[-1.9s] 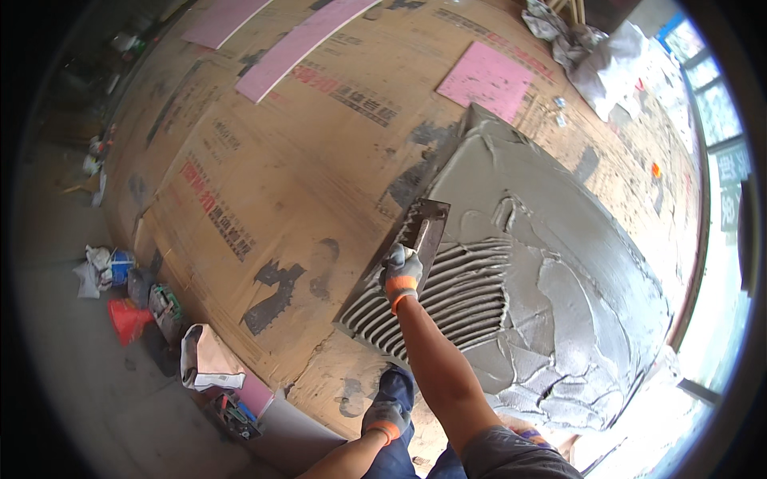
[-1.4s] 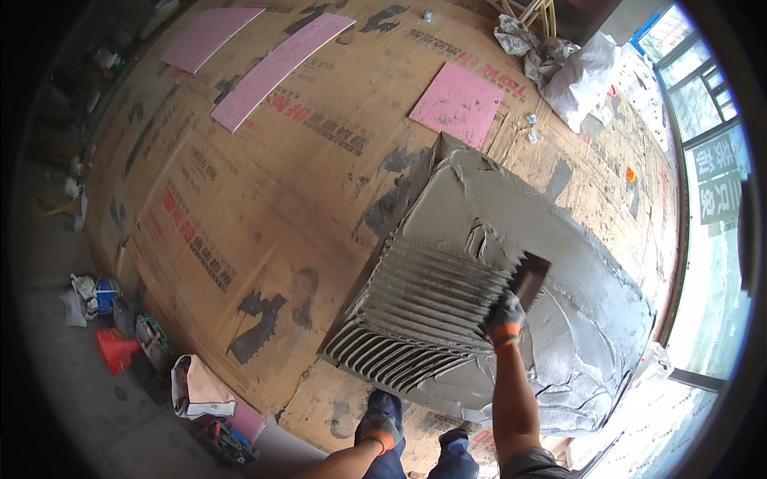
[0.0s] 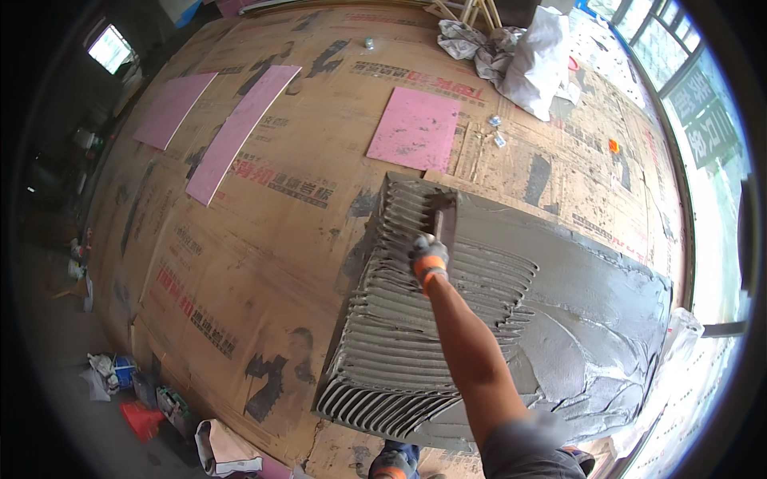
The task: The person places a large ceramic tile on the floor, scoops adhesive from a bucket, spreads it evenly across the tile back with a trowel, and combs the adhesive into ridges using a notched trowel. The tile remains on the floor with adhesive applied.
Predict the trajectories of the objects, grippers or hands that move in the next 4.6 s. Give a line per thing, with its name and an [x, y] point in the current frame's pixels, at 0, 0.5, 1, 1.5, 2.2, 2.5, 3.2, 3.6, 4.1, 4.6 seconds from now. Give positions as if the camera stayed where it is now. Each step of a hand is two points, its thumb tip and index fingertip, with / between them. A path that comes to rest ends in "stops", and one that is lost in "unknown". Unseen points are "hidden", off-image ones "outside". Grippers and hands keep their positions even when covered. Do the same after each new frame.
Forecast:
notched metal trowel: [441, 230] [550, 333] [471, 283] [501, 232] [563, 255] [549, 314] [360, 360] [507, 361] [579, 394] [347, 367]
left hand: [397, 448]/[401, 446] [454, 430]/[451, 414] [448, 271]/[450, 264] [491, 217]/[488, 214] [559, 240]/[554, 236] [548, 297]/[541, 293] [349, 364]/[346, 365] [497, 376]/[493, 379] [562, 409]/[559, 404] [331, 374]/[326, 372]
right hand: [427, 235]/[424, 241] [546, 326]/[540, 328] [487, 396]/[478, 388] [491, 465]/[495, 458] [503, 456]/[507, 454] [502, 464]/[504, 465] [520, 470]/[524, 470] [547, 465]/[550, 465] [560, 459]/[562, 458] [538, 465]/[543, 462]

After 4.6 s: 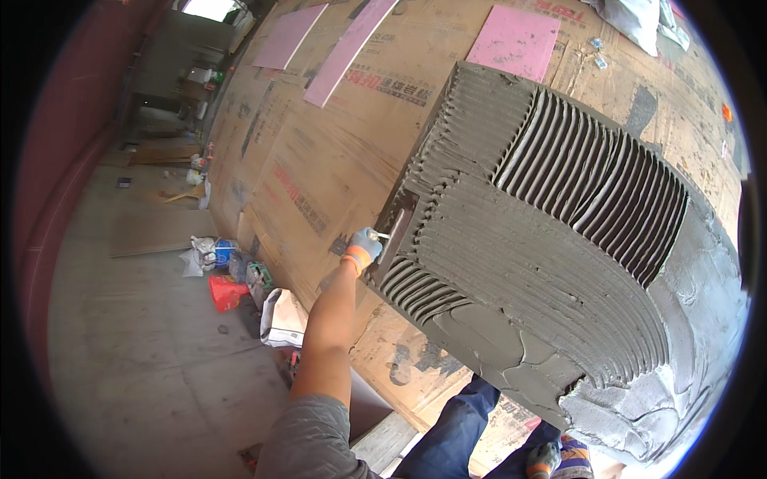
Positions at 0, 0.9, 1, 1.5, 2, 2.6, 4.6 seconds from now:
notched metal trowel: [391, 242] [615, 385] [601, 383] [485, 349] [661, 332] [622, 336] [573, 264]
left hand: [373, 243]/[371, 242] [597, 408]/[601, 397] [577, 420]/[589, 403] [474, 424]/[468, 417] [469, 422]/[463, 418] [475, 426]/[467, 418] [561, 269]/[557, 272]
right hand: [536, 446]/[543, 446] [610, 397]/[598, 395] [597, 393]/[586, 395] [477, 373]/[480, 374] [637, 348]/[638, 356] [614, 371]/[616, 370] [587, 450]/[582, 447]

